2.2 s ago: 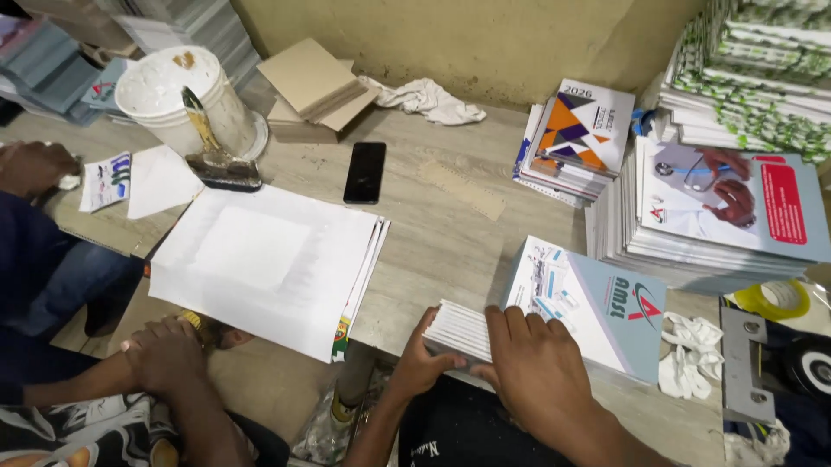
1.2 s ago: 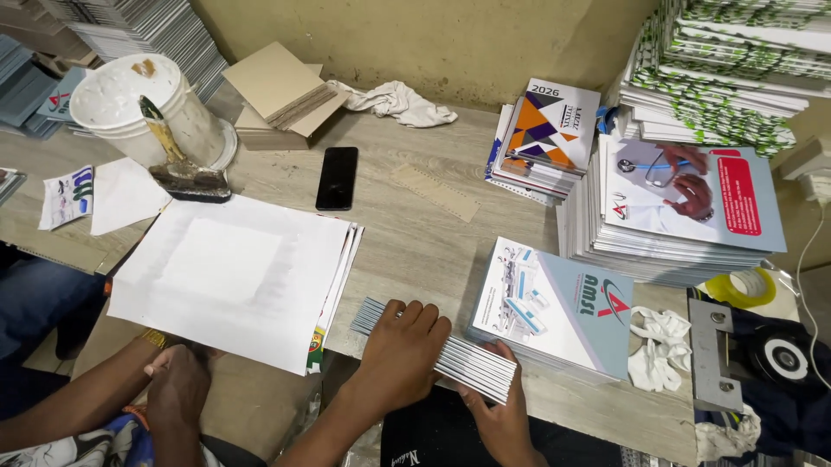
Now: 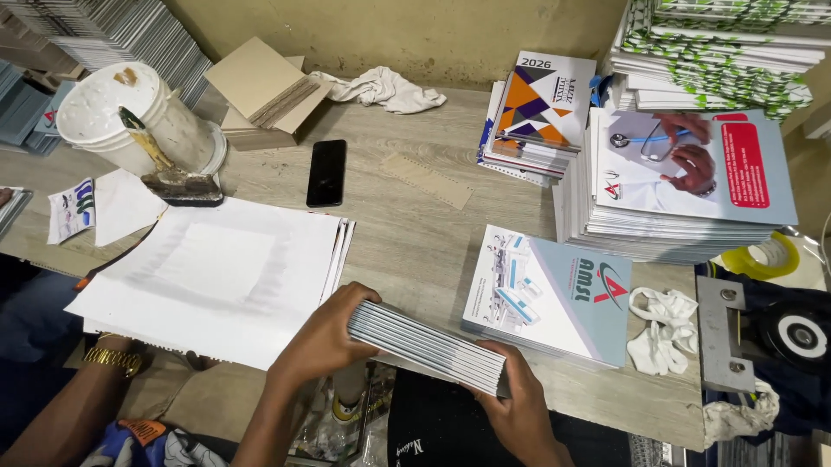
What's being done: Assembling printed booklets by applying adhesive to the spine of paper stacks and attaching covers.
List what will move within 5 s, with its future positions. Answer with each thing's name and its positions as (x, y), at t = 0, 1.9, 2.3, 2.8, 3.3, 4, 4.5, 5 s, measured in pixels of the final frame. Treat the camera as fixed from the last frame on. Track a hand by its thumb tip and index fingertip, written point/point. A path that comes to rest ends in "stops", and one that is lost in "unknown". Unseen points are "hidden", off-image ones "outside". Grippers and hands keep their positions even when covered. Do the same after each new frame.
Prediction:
bundle of grey-and-white AMSL booklet covers: (427, 348) (578, 424) (549, 400) (553, 399) (585, 283) (560, 284) (559, 287) (554, 289)
left hand: (384, 355)/(381, 303) (487, 416)/(485, 368) (469, 380)/(481, 348) (478, 384)/(487, 354) (512, 282)/(498, 243) (511, 280)/(495, 266) stops
right hand: (467, 384)/(482, 344) (638, 445)/(624, 420) (608, 427)/(606, 390) (609, 430)/(612, 392) (650, 323)/(655, 299) (618, 298)/(617, 295) (617, 304)/(617, 296) (613, 304)/(614, 298)

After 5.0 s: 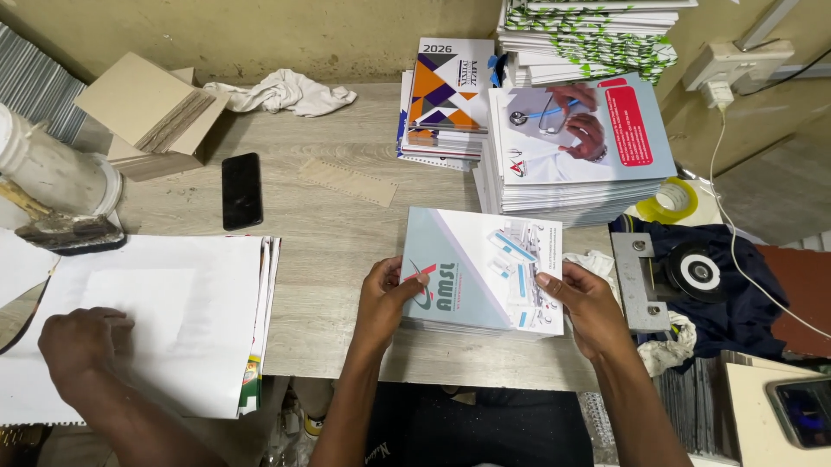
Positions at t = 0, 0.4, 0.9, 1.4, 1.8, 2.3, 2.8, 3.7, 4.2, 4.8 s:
bundle of grey-and-white AMSL booklet covers: (482, 271) (479, 272) (480, 274) (481, 275) (482, 270) (484, 269) (482, 274) (480, 275) (462, 273) (462, 273)
left hand: (434, 277)/(417, 263) (428, 278)/(412, 265) (424, 276)/(406, 257) (400, 329)/(395, 281) (423, 322)/(396, 281) (423, 322)/(397, 283) (431, 328)/(388, 280) (422, 319)/(393, 286) (400, 327)/(368, 293) (399, 326)/(376, 292)
right hand: (539, 275)/(540, 268) (536, 275)/(540, 267) (533, 275)/(540, 262) (595, 325)/(561, 284) (515, 333)/(532, 309) (517, 332)/(530, 334) (527, 341)/(567, 300) (529, 331)/(569, 294) (632, 343)/(670, 283) (254, 365)/(278, 327)

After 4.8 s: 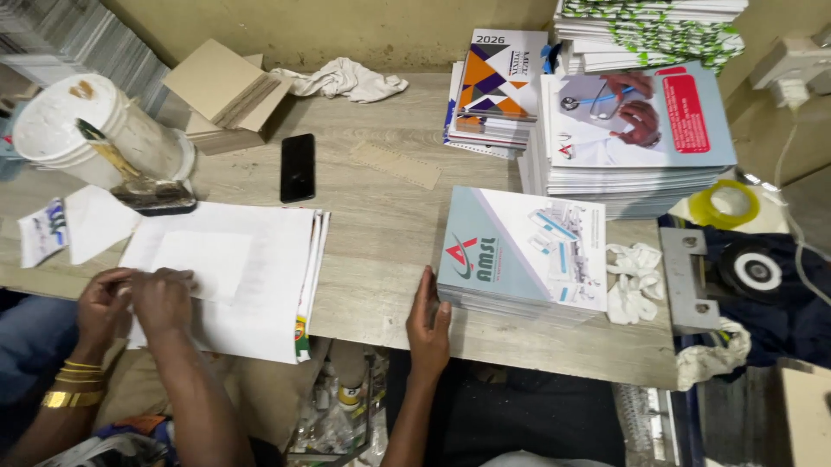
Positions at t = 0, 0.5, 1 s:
right hand: (319, 319)/(341, 286) (152, 277)/(164, 270) (159, 287)/(162, 278)

